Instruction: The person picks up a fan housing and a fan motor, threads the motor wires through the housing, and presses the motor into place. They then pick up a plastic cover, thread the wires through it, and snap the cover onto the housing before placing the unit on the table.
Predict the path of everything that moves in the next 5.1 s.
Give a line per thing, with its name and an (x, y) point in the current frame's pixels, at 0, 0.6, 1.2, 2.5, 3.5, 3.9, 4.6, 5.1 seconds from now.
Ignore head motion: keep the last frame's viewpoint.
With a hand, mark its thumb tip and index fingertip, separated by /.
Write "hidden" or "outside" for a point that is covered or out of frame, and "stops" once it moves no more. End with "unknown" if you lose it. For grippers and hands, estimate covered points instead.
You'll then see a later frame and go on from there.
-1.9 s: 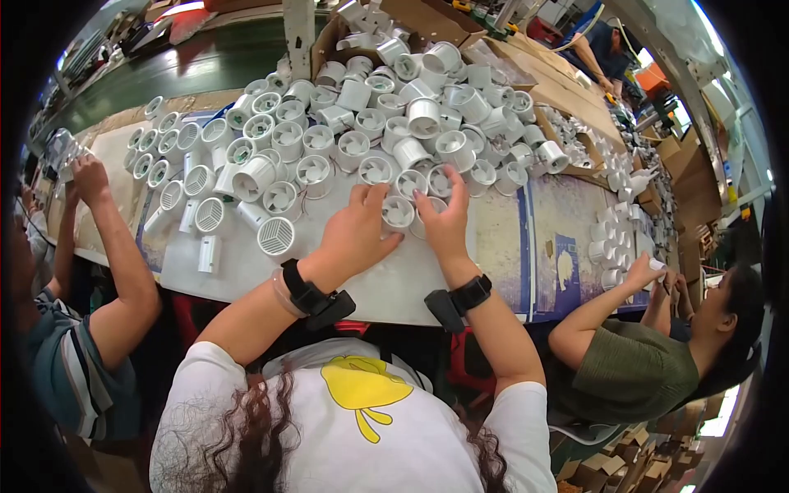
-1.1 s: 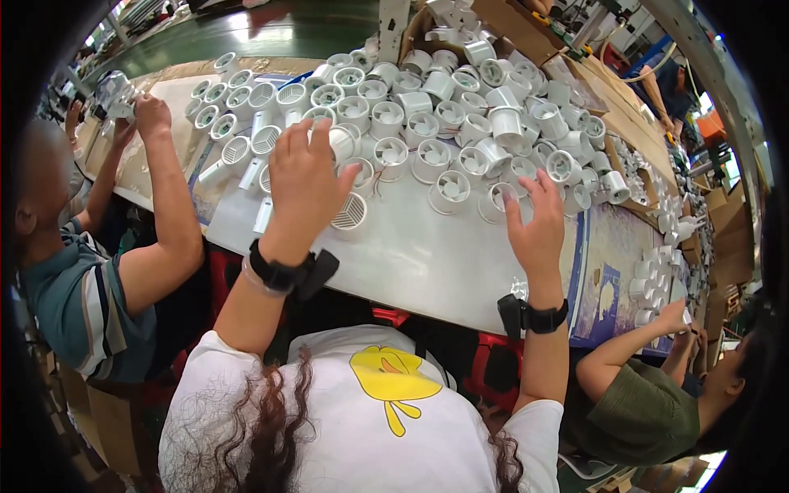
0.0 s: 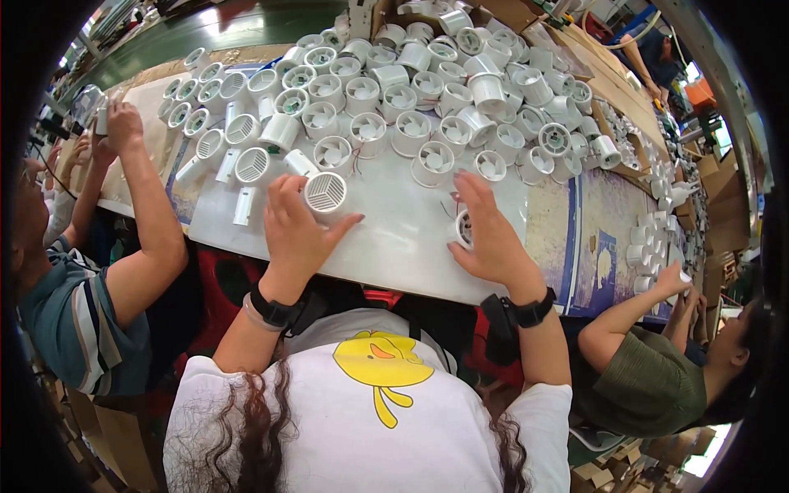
white fan housing with handle: (323, 194) (355, 200) (399, 182) (415, 188) (426, 183) (422, 188) (417, 186) (411, 190)
white fan motor with wires: (469, 228) (479, 222) hidden hidden hidden (453, 234) stops
left hand: (344, 213)/(303, 174) (333, 189)/(357, 184) (405, 209)/(376, 161) (393, 216)/(402, 169) (404, 205)/(410, 175) (405, 213)/(410, 178) (402, 214)/(406, 170) (392, 219)/(400, 173)
right hand: (449, 242)/(459, 182) (456, 225)/(462, 206) (426, 202)/(432, 188) (417, 211)/(414, 202) (426, 217)/(419, 203) (425, 223)/(420, 209) (432, 214)/(426, 204) (427, 220)/(421, 212)

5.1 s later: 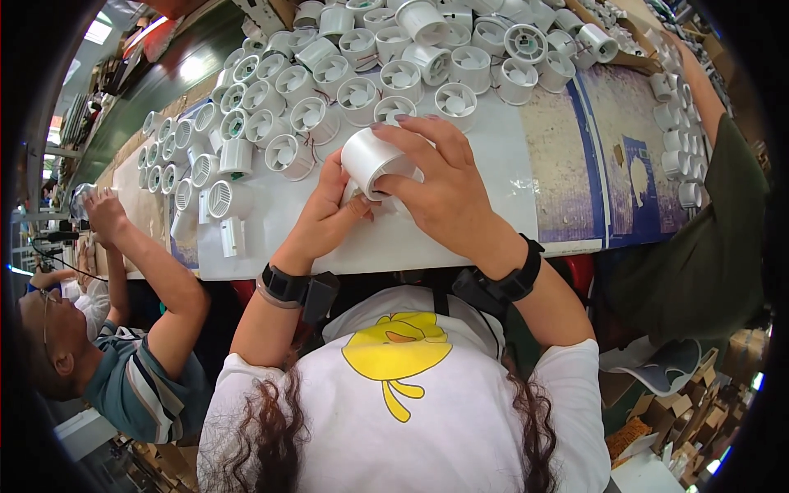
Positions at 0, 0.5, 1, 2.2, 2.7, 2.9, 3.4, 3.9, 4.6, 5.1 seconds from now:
white fan housing with handle: (375, 161) (369, 165) (363, 173) (390, 164) (394, 189) (395, 190) (401, 189) (400, 193) (391, 171) (388, 154)
white fan motor with wires: (402, 205) (402, 205) (402, 205) (422, 187) (383, 193) (369, 196) (364, 196) (371, 187) (350, 140) (355, 127)
left hand: (369, 198)/(362, 146) (360, 197)/(353, 150) (359, 202)/(355, 151) (380, 195)/(375, 156) (393, 209)/(374, 176) (402, 209)/(383, 189) (389, 203)/(383, 196) (358, 176)/(371, 165) (371, 120)/(422, 115) (366, 122)/(387, 91)
right hand: (400, 188)/(389, 183) (392, 194)/(384, 187) (386, 198)/(375, 190) (437, 211)/(423, 152) (430, 202)/(395, 148) (423, 203)/(389, 150) (424, 202)/(383, 160) (423, 201)/(388, 156) (416, 136)/(369, 110) (416, 135)/(384, 104)

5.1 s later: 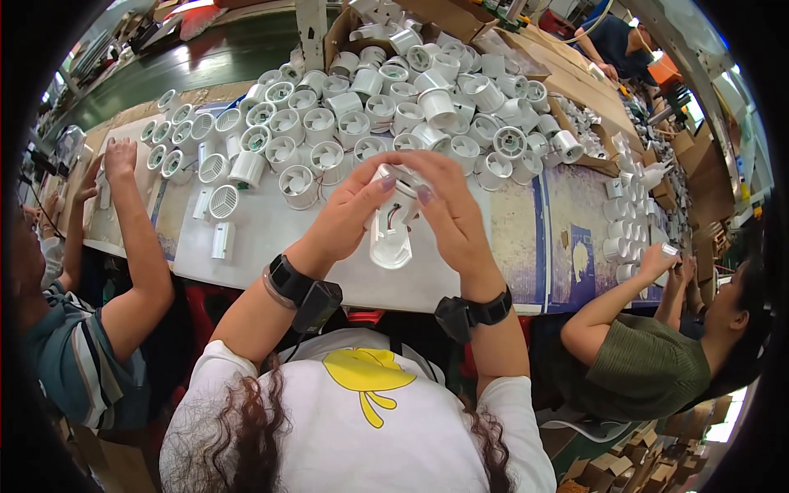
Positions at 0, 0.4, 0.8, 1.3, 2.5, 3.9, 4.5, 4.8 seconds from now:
white fan housing with handle: (396, 207) (378, 182) (388, 194) (386, 222) (380, 237) (384, 222) (390, 217) (394, 223)
white fan motor with wires: (402, 181) (389, 165) (391, 170) hidden hidden hidden hidden hidden
left hand: (387, 178)/(404, 158) (391, 177)/(384, 141) (384, 174)/(391, 155) (400, 262)/(400, 190) (392, 255)/(394, 209) (402, 251)/(393, 172) (404, 250)/(395, 183) (403, 251)/(398, 186)
right hand: (424, 198)/(406, 169) (407, 208)/(412, 203) (415, 195)/(413, 191) (411, 196)/(415, 191) (422, 222)/(417, 219) (404, 199)/(394, 187) (412, 190)/(408, 177) (405, 195)/(401, 174)

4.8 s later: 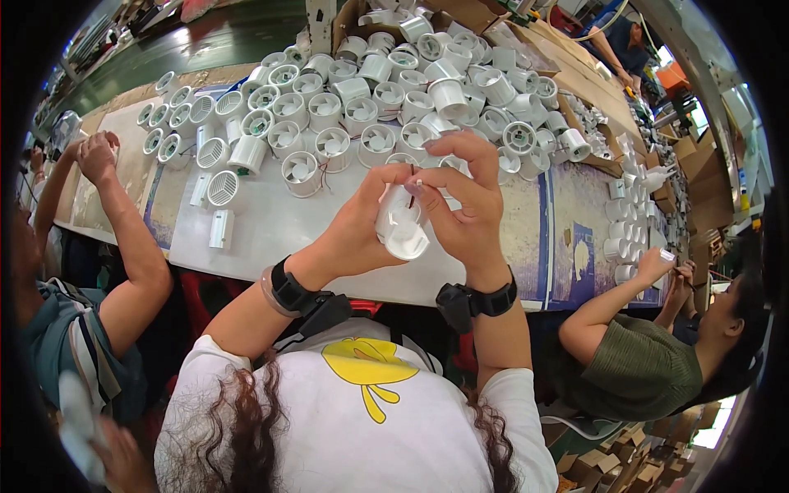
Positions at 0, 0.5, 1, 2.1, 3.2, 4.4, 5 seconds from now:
white fan housing with handle: (403, 216) (416, 223) (423, 230) (417, 228) (425, 226) (419, 208) (422, 181)
left hand: (410, 244)/(409, 177) (433, 254)/(409, 143) (429, 246)/(413, 156) (430, 248)/(416, 163) (436, 248)/(420, 163) (429, 233)/(415, 179) (405, 192)/(395, 141)
right hand: (416, 187)/(415, 165) (429, 187)/(406, 192) (428, 192)/(410, 196) (414, 188)/(407, 193) (420, 192)/(414, 195) (421, 191)/(420, 179) (432, 188)/(427, 151)

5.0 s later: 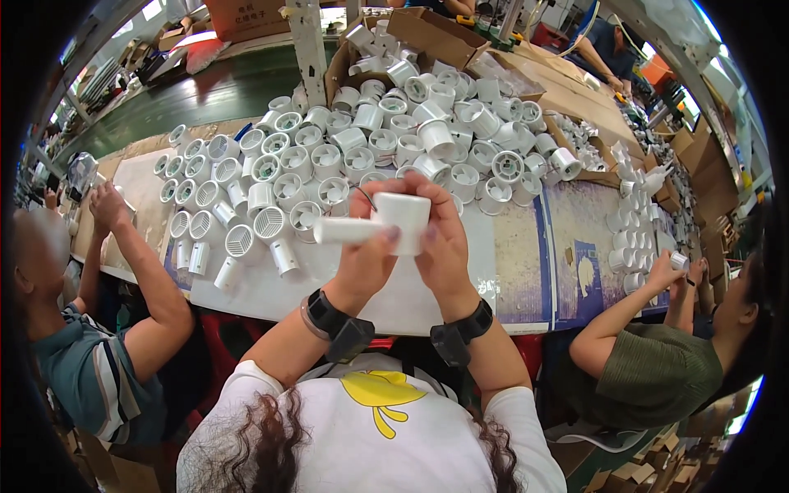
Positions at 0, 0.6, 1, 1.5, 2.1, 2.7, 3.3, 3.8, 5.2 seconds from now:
white fan housing with handle: (398, 224) (383, 214) (413, 217) (432, 241) (327, 215) (200, 111) (188, 131) stops
white fan housing with handle: (270, 224) (270, 224) (270, 224) (270, 224) (270, 224) (270, 224) (270, 224) (270, 224) (321, 202)
white fan motor with wires: (391, 211) (391, 211) (391, 211) (391, 211) (391, 211) (391, 211) (391, 211) (391, 211) (448, 237)
left hand: (396, 233)/(384, 188) (384, 220)/(382, 171) (425, 241)/(404, 172) (424, 275)/(422, 197) (304, 200)/(343, 196) (185, 98)/(192, 107) (202, 126)/(183, 133) (249, 139)/(228, 128) (350, 239)/(357, 203)
right hand: (419, 228)/(413, 195) (394, 261)/(416, 191) (405, 263)/(426, 178) (473, 263)/(455, 195) (388, 262)/(367, 243) (428, 261)/(416, 255) (428, 261)/(419, 254) (417, 276)/(407, 270) (474, 217)/(428, 209)

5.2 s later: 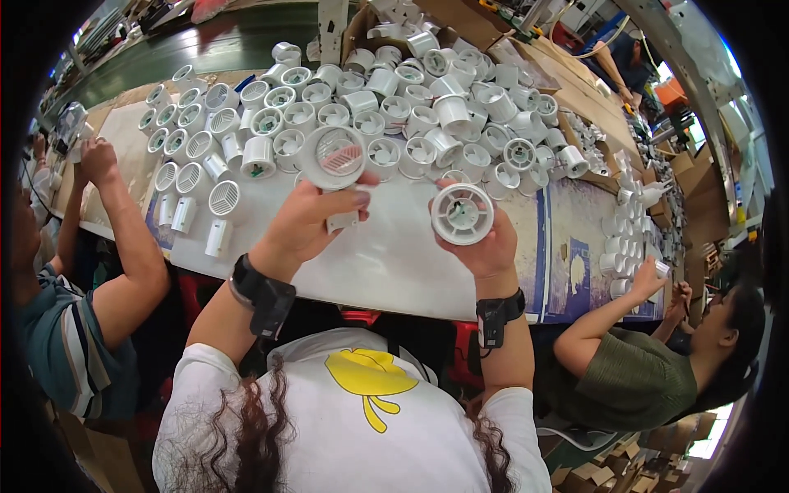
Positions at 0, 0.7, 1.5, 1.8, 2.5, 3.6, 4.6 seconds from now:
white fan housing with handle: (334, 159) (389, 201) (366, 200) (394, 218) (440, 239) (427, 213) (373, 198)
white fan motor with wires: (462, 214) (445, 219) (415, 231) (418, 240) (425, 262) stops
white fan motor with wires: (286, 54) (286, 54) (286, 54) (286, 54) (206, 46) hidden hidden
left hand: (359, 203)/(369, 166) (404, 230)/(399, 197) (382, 231)/(362, 172) (345, 207)/(346, 155) (207, 61)/(203, 49) (329, 130)/(325, 100) (386, 234)/(370, 170)
right hand: (489, 198)/(441, 183) (460, 209)/(423, 215) (392, 246)/(402, 196) (393, 253)/(401, 191) (437, 270)/(441, 216) (419, 236)/(427, 183) (401, 246)/(403, 192)

